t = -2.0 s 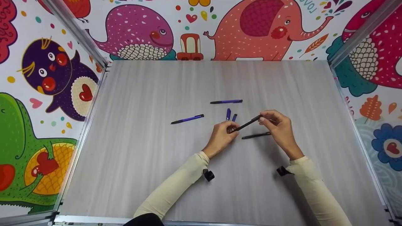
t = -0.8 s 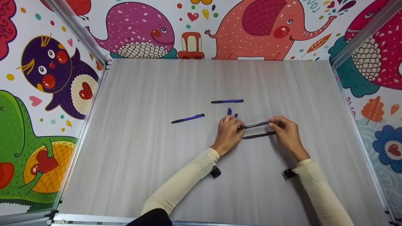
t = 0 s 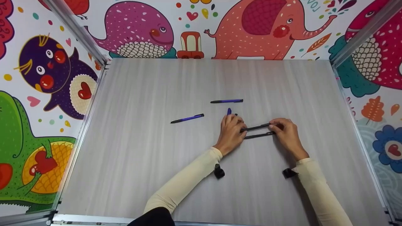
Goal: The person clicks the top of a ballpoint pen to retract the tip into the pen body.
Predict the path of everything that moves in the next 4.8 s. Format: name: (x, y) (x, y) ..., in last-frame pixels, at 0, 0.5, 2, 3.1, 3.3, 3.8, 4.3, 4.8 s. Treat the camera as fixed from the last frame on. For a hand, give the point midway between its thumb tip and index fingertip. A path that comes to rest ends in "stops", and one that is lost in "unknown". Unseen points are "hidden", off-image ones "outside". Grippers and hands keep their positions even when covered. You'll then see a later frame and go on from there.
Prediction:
black ballpoint pen: (256, 127) (255, 127) (245, 134) stops
blue pen with black grip: (236, 115) (236, 115) (236, 115) (233, 125) (233, 125) (234, 122) (232, 123) (232, 129)
left hand: (246, 133) (246, 133) (231, 135) (231, 134) (230, 134) (231, 130) (231, 128) (234, 131)
right hand: (270, 127) (269, 128) (239, 121) (237, 121) (239, 120) (243, 115) (240, 114) (236, 116)

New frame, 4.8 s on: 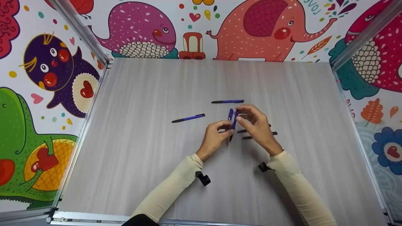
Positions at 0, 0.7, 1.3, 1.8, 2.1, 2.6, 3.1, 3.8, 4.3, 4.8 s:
blue pen with black grip: (234, 126) (233, 128) (234, 128) (233, 130) (231, 128) (226, 127) (212, 129) (203, 133) (199, 133) (196, 134)
left hand: (234, 131) (234, 134) (235, 136) (235, 136) (232, 136) (221, 136) (207, 135) (196, 138) (191, 138) (189, 138)
right hand: (237, 116) (235, 121) (236, 120) (236, 121) (236, 118) (237, 121) (229, 127) (218, 135) (213, 136) (211, 138)

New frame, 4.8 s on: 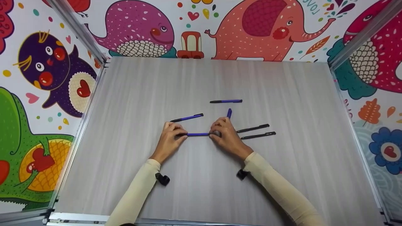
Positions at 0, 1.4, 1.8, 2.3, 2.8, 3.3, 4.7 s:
left hand: (187, 138) (205, 135) (214, 135) (222, 132) (224, 132) (224, 132) (228, 130)
right hand: (210, 137) (234, 120) (234, 118) (230, 114) (229, 114) (231, 114) (236, 112)

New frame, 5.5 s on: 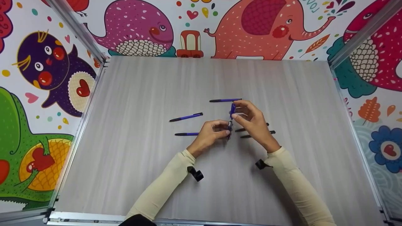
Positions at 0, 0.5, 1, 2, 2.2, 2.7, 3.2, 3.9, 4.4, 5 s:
left hand: (231, 132) (230, 133) (231, 133) (224, 128) (224, 127) (224, 126) (225, 126) (220, 125) (209, 123) (192, 122)
right hand: (233, 112) (232, 114) (231, 116) (245, 117) (245, 119) (246, 123) (246, 125) (242, 123) (229, 121) (214, 120)

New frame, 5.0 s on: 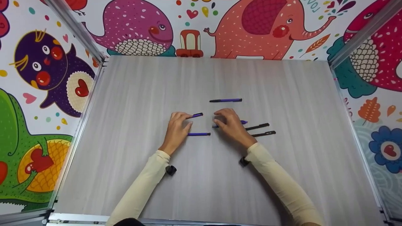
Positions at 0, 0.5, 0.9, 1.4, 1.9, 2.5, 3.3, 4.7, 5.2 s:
blue pen with black grip: (188, 117) (186, 117) (186, 117) (189, 118) (197, 118) (211, 120) (226, 120) (233, 123) (234, 124)
left hand: (192, 122) (180, 122) (180, 121) (182, 122) (189, 123) (202, 126) (217, 127) (232, 132) (234, 134)
right hand: (214, 120) (204, 117) (200, 118) (201, 119) (209, 119) (223, 121) (239, 119) (234, 115) (233, 116)

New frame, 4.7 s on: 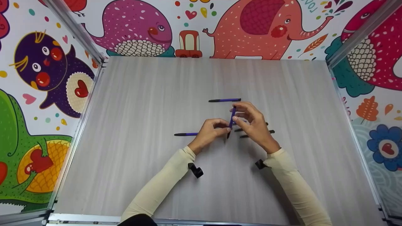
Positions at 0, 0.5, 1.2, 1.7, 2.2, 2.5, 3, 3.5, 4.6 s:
blue pen with black grip: (232, 122) (233, 123) (233, 125) (233, 127) (233, 125) (230, 123) (225, 119) (220, 116) (218, 115)
left hand: (231, 131) (233, 133) (233, 135) (234, 136) (231, 134) (227, 133) (218, 128) (211, 122) (210, 118)

